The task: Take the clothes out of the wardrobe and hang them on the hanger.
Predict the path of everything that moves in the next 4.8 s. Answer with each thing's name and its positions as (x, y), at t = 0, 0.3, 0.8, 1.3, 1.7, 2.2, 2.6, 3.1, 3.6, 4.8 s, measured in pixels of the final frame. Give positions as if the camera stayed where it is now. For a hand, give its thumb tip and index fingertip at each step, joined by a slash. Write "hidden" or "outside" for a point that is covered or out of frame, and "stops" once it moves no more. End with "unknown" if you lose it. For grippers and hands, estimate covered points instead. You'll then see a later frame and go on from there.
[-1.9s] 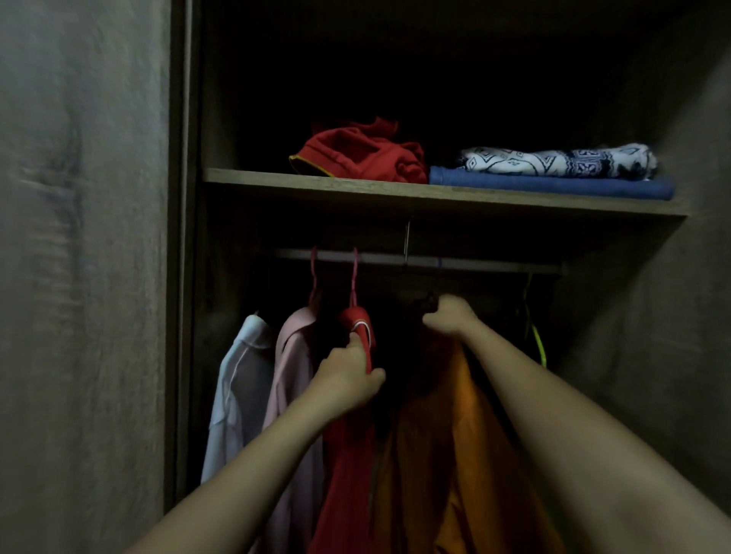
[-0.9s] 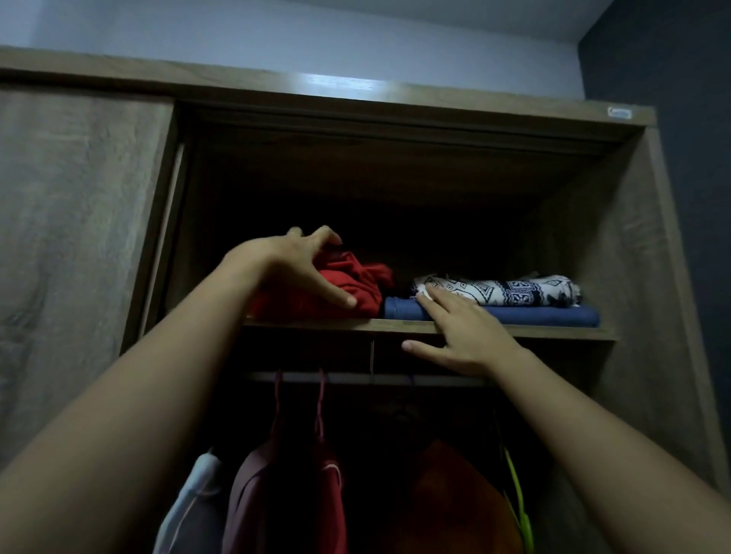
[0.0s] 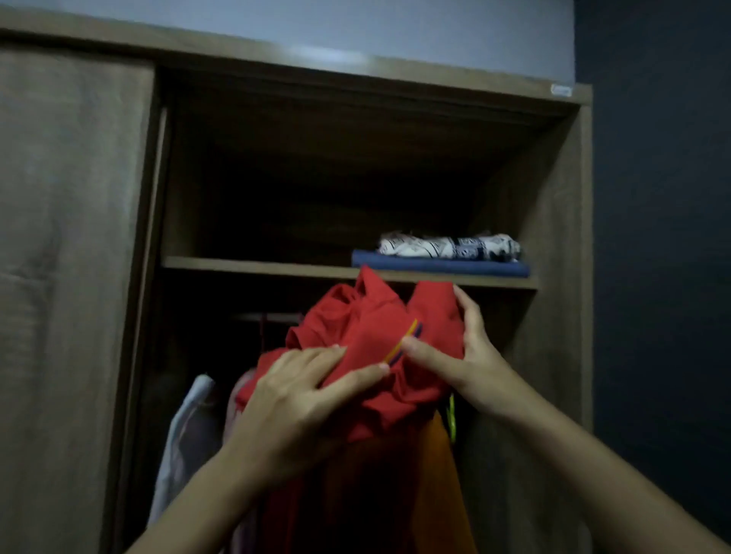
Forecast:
red polo shirt with yellow collar trim: (365, 354) outside outside outside outside outside outside outside outside outside
lime green plastic hanger: (451, 414) (451, 414) (451, 414) (451, 414) (451, 414) (451, 414) (451, 414) (451, 414) (451, 414) (470, 390)
left hand: (364, 436)/(386, 375) outside outside/(450, 551) (480, 537)/(487, 519) (378, 495)/(371, 475) outside/(347, 549) outside outside/(328, 545) outside (470, 418)/(460, 403)
right hand: (403, 370)/(440, 292) outside/(465, 496) outside/(497, 552) outside outside outside outside outside outside/(529, 538) (554, 530)/(535, 487)

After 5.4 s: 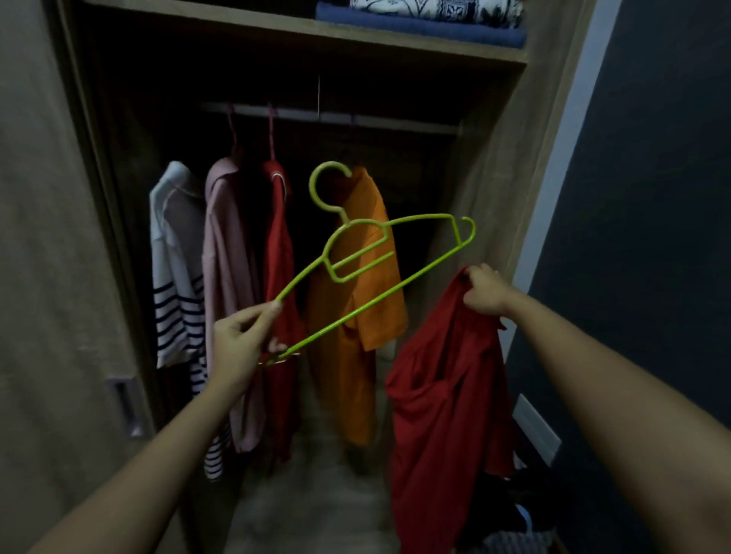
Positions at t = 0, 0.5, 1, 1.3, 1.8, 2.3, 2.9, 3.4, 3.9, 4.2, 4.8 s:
red polo shirt with yellow collar trim: (448, 411) (440, 414) (484, 438) (477, 452) (436, 460) (418, 449) (405, 451) (366, 420) (400, 392) (441, 350) (418, 253)
lime green plastic hanger: (360, 257) (394, 296) (403, 287) (426, 317) (436, 352) (441, 333) (427, 322) (404, 300) (453, 214) (449, 220) (418, 156)
orange short-sleeved shirt: (354, 303) (354, 303) (354, 303) (354, 303) (354, 303) (354, 303) (354, 303) (354, 303) (354, 303) (367, 283) (341, 274)
left hand: (270, 309)/(279, 310) (301, 317)/(306, 330) (422, 415)/(418, 389) (378, 431)/(397, 388) (320, 361)/(344, 345) (361, 327)/(348, 324) (337, 302)/(333, 328) (322, 286)/(290, 300) (433, 235)/(404, 251) (410, 209)/(401, 188) (370, 215)/(362, 167)
right hand: (468, 297)/(463, 286) (417, 295)/(413, 273) (429, 259)/(434, 258) (451, 281)/(453, 282) (456, 329)/(469, 330) (466, 316)/(473, 326) (502, 317)/(489, 315) (442, 304)/(445, 275) (431, 227)/(413, 247) (433, 264)/(434, 228) (422, 188)/(406, 169)

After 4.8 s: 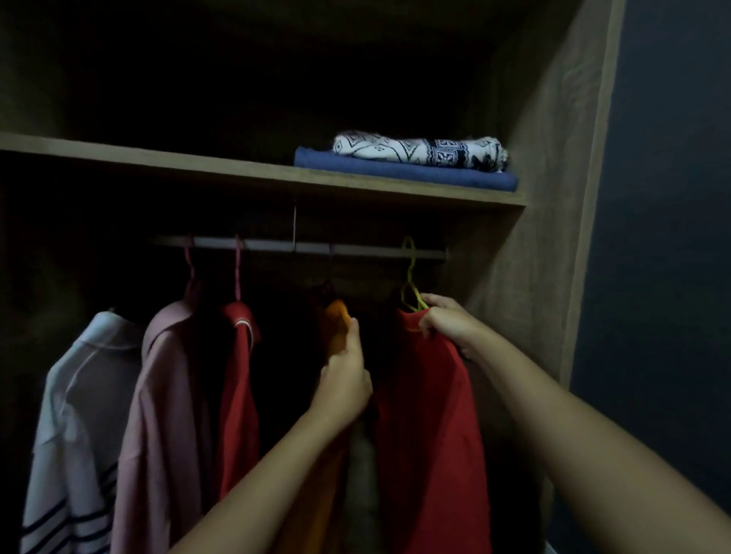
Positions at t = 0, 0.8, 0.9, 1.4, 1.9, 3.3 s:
red polo shirt with yellow collar trim: (434, 434) (425, 461) (428, 482) (428, 482) (428, 482) hidden
lime green plastic hanger: (412, 294) (395, 294) (396, 298) (396, 298) hidden hidden
orange short-sleeved shirt: (326, 457) (345, 468) (345, 470) (345, 470) (345, 470) hidden
left hand: (362, 370)/(349, 311) (357, 375)/(322, 326) (326, 411)/(297, 361) outside outside (449, 525)/(475, 482)
right hand: (423, 335)/(400, 308) (407, 332)/(408, 297) (400, 375)/(397, 337) outside outside outside

